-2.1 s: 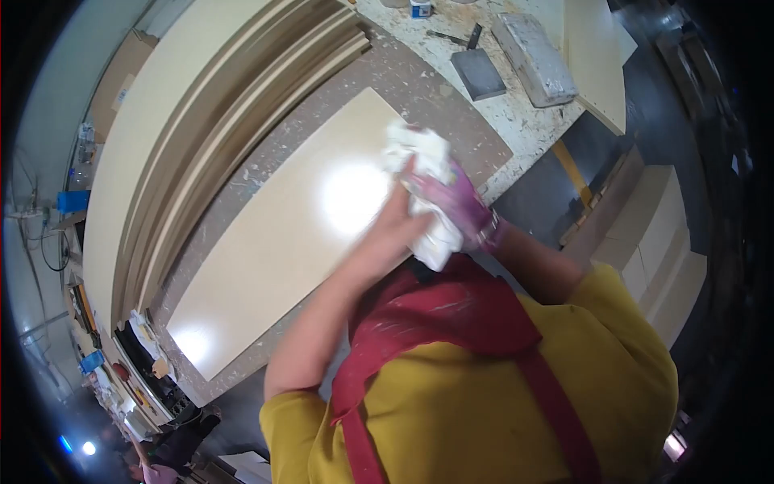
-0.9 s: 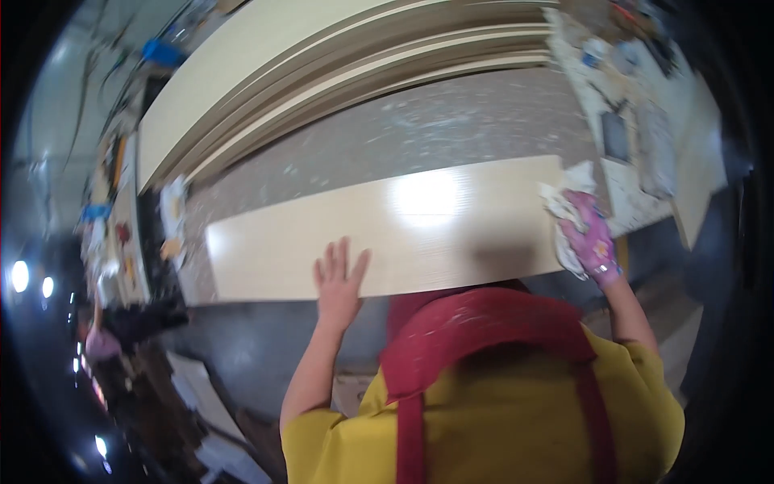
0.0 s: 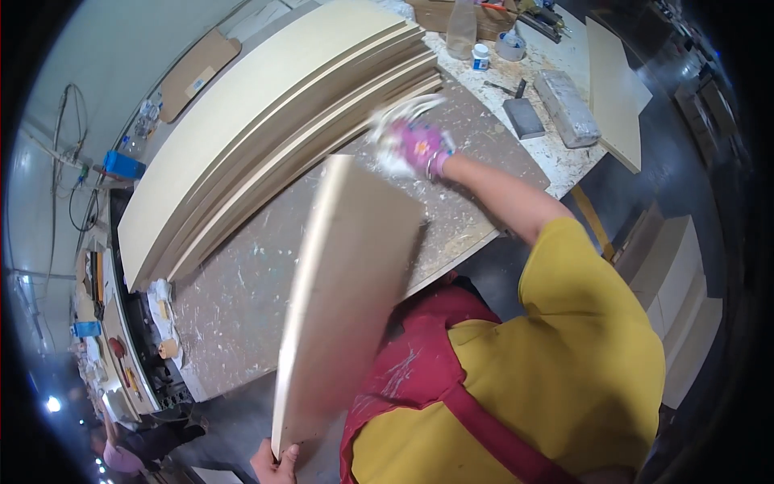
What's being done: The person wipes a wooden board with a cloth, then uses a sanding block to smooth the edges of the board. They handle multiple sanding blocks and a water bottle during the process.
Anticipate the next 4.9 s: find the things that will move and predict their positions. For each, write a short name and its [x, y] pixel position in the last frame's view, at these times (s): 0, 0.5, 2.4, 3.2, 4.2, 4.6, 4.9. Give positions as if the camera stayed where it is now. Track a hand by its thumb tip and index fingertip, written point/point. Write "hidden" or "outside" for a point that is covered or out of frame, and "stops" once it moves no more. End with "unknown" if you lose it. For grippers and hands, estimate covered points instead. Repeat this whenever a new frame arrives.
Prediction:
long light wooden board: [345, 296] [315, 424] [396, 459] [403, 461] [305, 440] [332, 364] [328, 269]
white cloth: [393, 136] [333, 270] [233, 367] [238, 267] [414, 366] [404, 324] [392, 289]
left hand: [293, 447]/[287, 447] [352, 479]/[346, 473] [447, 464]/[448, 464] [456, 464]/[457, 464] outside [341, 393]/[325, 397] [310, 305]/[305, 302]
right hand: [392, 150]/[391, 129] [348, 233]/[330, 220] [218, 361]/[203, 357] [250, 293]/[242, 284] [415, 379]/[414, 377] [416, 319]/[382, 309] [378, 277]/[364, 275]

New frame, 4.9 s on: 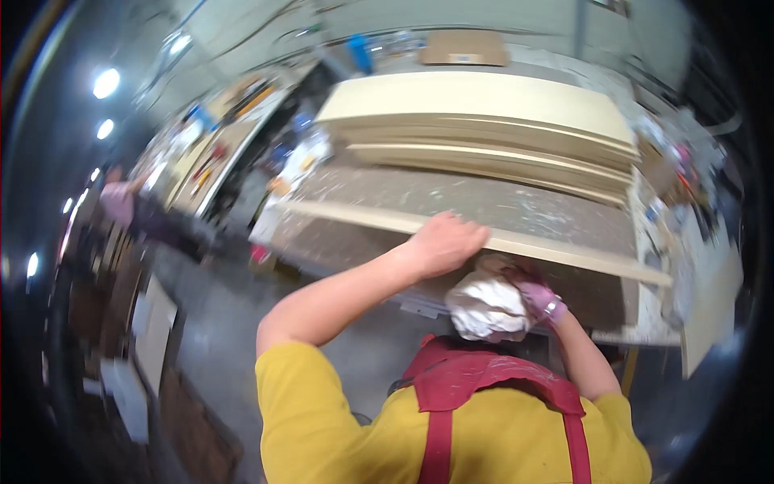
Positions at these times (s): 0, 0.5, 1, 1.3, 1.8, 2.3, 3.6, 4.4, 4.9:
long light wooden board: [490, 241] [504, 264] [498, 256] stops
white cloth: [487, 305] [503, 350] [641, 335] [723, 290] [638, 251] stops
gray sanding block: hidden hidden hidden hidden hidden [686, 164] [690, 176] [622, 259] [641, 276]
left hand: [469, 245]/[470, 240] [454, 268]/[466, 261] [466, 298]/[484, 270] [459, 287]/[472, 266] [509, 275]/[514, 257] [512, 282]/[506, 262] [513, 282]/[514, 259] [553, 269]/[554, 245] [630, 294]/[647, 237]
right hand: [501, 281]/[491, 273] [518, 334]/[519, 321] [675, 346]/[682, 337] unknown

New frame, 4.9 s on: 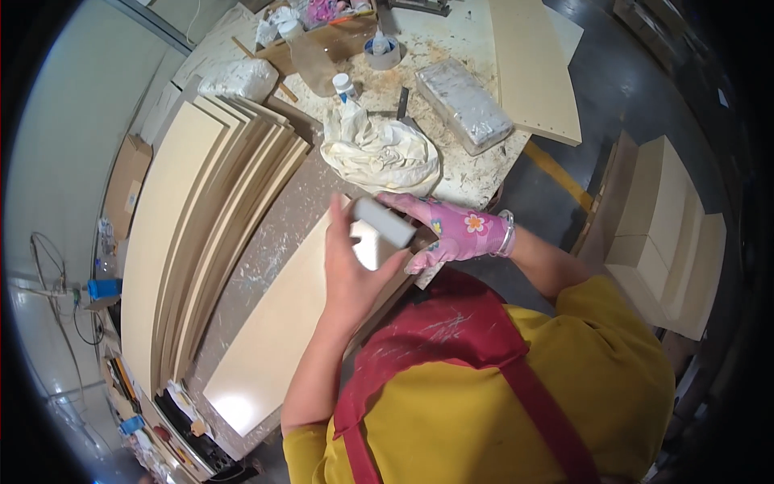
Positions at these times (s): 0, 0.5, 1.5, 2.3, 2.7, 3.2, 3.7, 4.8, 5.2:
gray sanding block: [385, 224] [436, 201] [425, 211] [434, 184] [427, 202] [413, 223] [388, 205] [459, 162] [492, 176]
small dark gray sandpaper scrap: hidden hidden hidden hidden hidden hidden hidden [371, 220] [431, 197]
left hand: [397, 250]/[336, 192] [416, 221]/[407, 199] [425, 233]/[423, 232] [423, 189]/[424, 206] [397, 173]/[402, 187] [388, 219]/[387, 233] [378, 210]/[395, 228] [368, 214]/[372, 231] [413, 189]/[406, 174]
right hand: [410, 257]/[384, 189] [442, 231]/[428, 167] [441, 243]/[423, 190] [439, 209]/[428, 173] [434, 173]/[410, 179] [430, 189]/[398, 211] [404, 218]/[393, 183] [492, 141]/[458, 135] [517, 160]/[490, 150]

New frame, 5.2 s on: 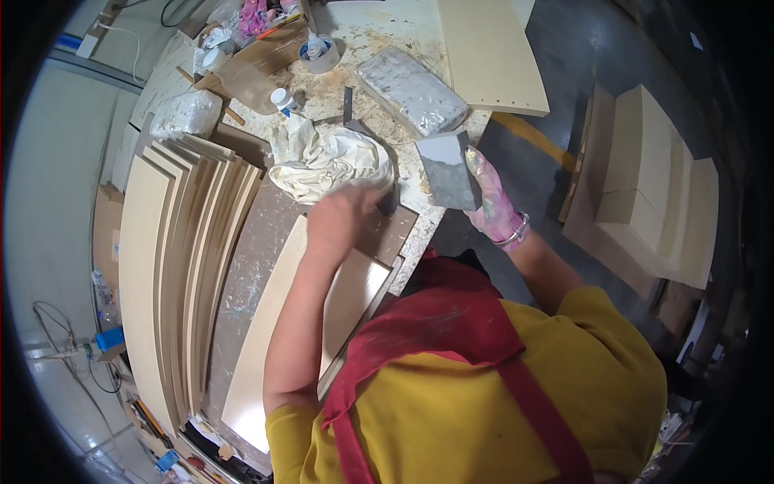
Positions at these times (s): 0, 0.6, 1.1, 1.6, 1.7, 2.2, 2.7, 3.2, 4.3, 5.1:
gray sanding block: [447, 172] [403, 190] [388, 230] [405, 222] [406, 226] [383, 217] [413, 221] [429, 210] [377, 206] [372, 208]
small dark gray sandpaper scrap: hidden hidden hidden hidden hidden hidden [369, 242] [368, 204] hidden hidden
left hand: [368, 199]/[358, 184] [380, 190]/[391, 211] [390, 234]/[406, 238] [392, 258]/[384, 264] [391, 263]/[385, 271] [382, 230]/[396, 236] [360, 244]/[364, 265] [368, 211]/[362, 228] [331, 199]/[339, 202] [342, 219]/[352, 220]
right hand: [472, 151]/[442, 143] [419, 187]/[396, 164] [394, 262]/[375, 209] [418, 193]/[393, 204] [418, 194]/[391, 209] [387, 239]/[375, 199] [431, 186]/[386, 208] [458, 176]/[401, 196] [416, 182]/[403, 173] [382, 237]/[365, 189]

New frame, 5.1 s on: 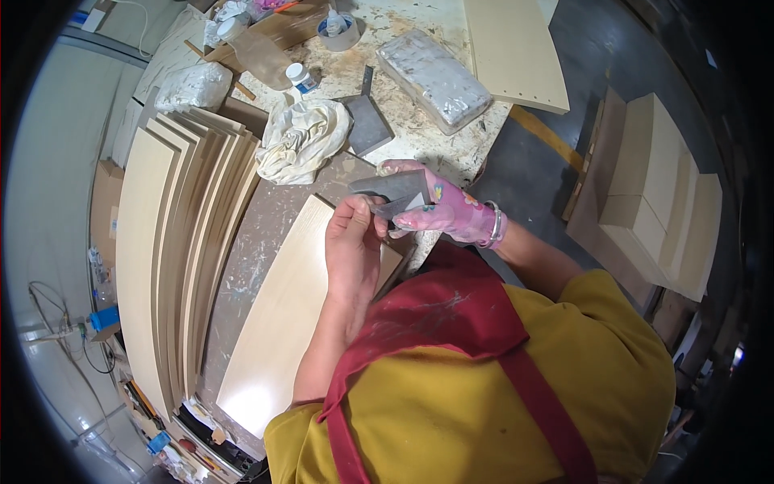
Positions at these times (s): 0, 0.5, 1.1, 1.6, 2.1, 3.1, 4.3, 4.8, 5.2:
gray sanding block: [393, 191] [403, 193] [429, 206] [413, 194] [402, 201] [411, 201] [392, 218] [432, 226] [477, 214]
large dark gray sandpaper piece: hidden hidden [397, 214] [378, 208] hidden hidden [343, 230] [385, 262] [261, 211]
left hand: [360, 200]/[372, 202] [403, 210]/[388, 203] [389, 214]/[375, 233] [367, 218]/[360, 229] [395, 207]/[383, 213] [387, 199]/[377, 212] [315, 214]/[328, 215] [393, 242]/[391, 249] [268, 194]/[276, 193]
right hand: [402, 221]/[385, 171] [395, 213]/[390, 160] [436, 229]/[408, 181] [427, 219]/[410, 168] [411, 231]/[399, 191] [427, 220]/[425, 187] [418, 218]/[404, 175] [431, 219]/[405, 195] [486, 208]/[458, 192]

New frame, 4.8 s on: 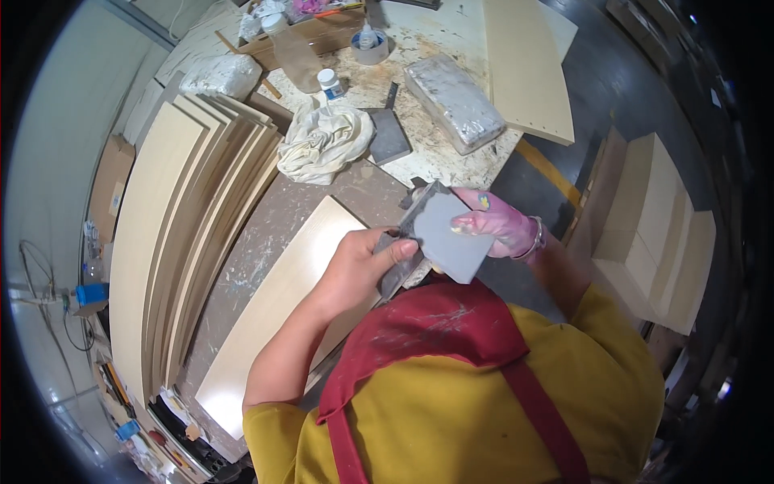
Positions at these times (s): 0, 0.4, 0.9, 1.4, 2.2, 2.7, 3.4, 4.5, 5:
gray sanding block: [447, 231] [486, 227] [451, 236] [467, 275] [438, 212] [441, 223] [447, 249] [400, 187] [420, 206]
large dark gray sandpaper piece: [397, 264] [280, 201] [411, 176] stops
left hand: [410, 241]/[406, 249] [292, 184]/[298, 186] [430, 218]/[417, 208] [349, 173]/[348, 172] [398, 208]/[396, 204] [377, 206]/[383, 216] [424, 274]/[406, 262] [389, 221]/[380, 230] [307, 178]/[315, 196]
right hand: [448, 223]/[424, 201] [495, 221]/[469, 206] [451, 232]/[433, 216] [462, 272]/[433, 240] [450, 204]/[439, 194] [461, 246]/[438, 218] [454, 252]/[426, 223] [397, 228]/[397, 170] [430, 235]/[418, 203]

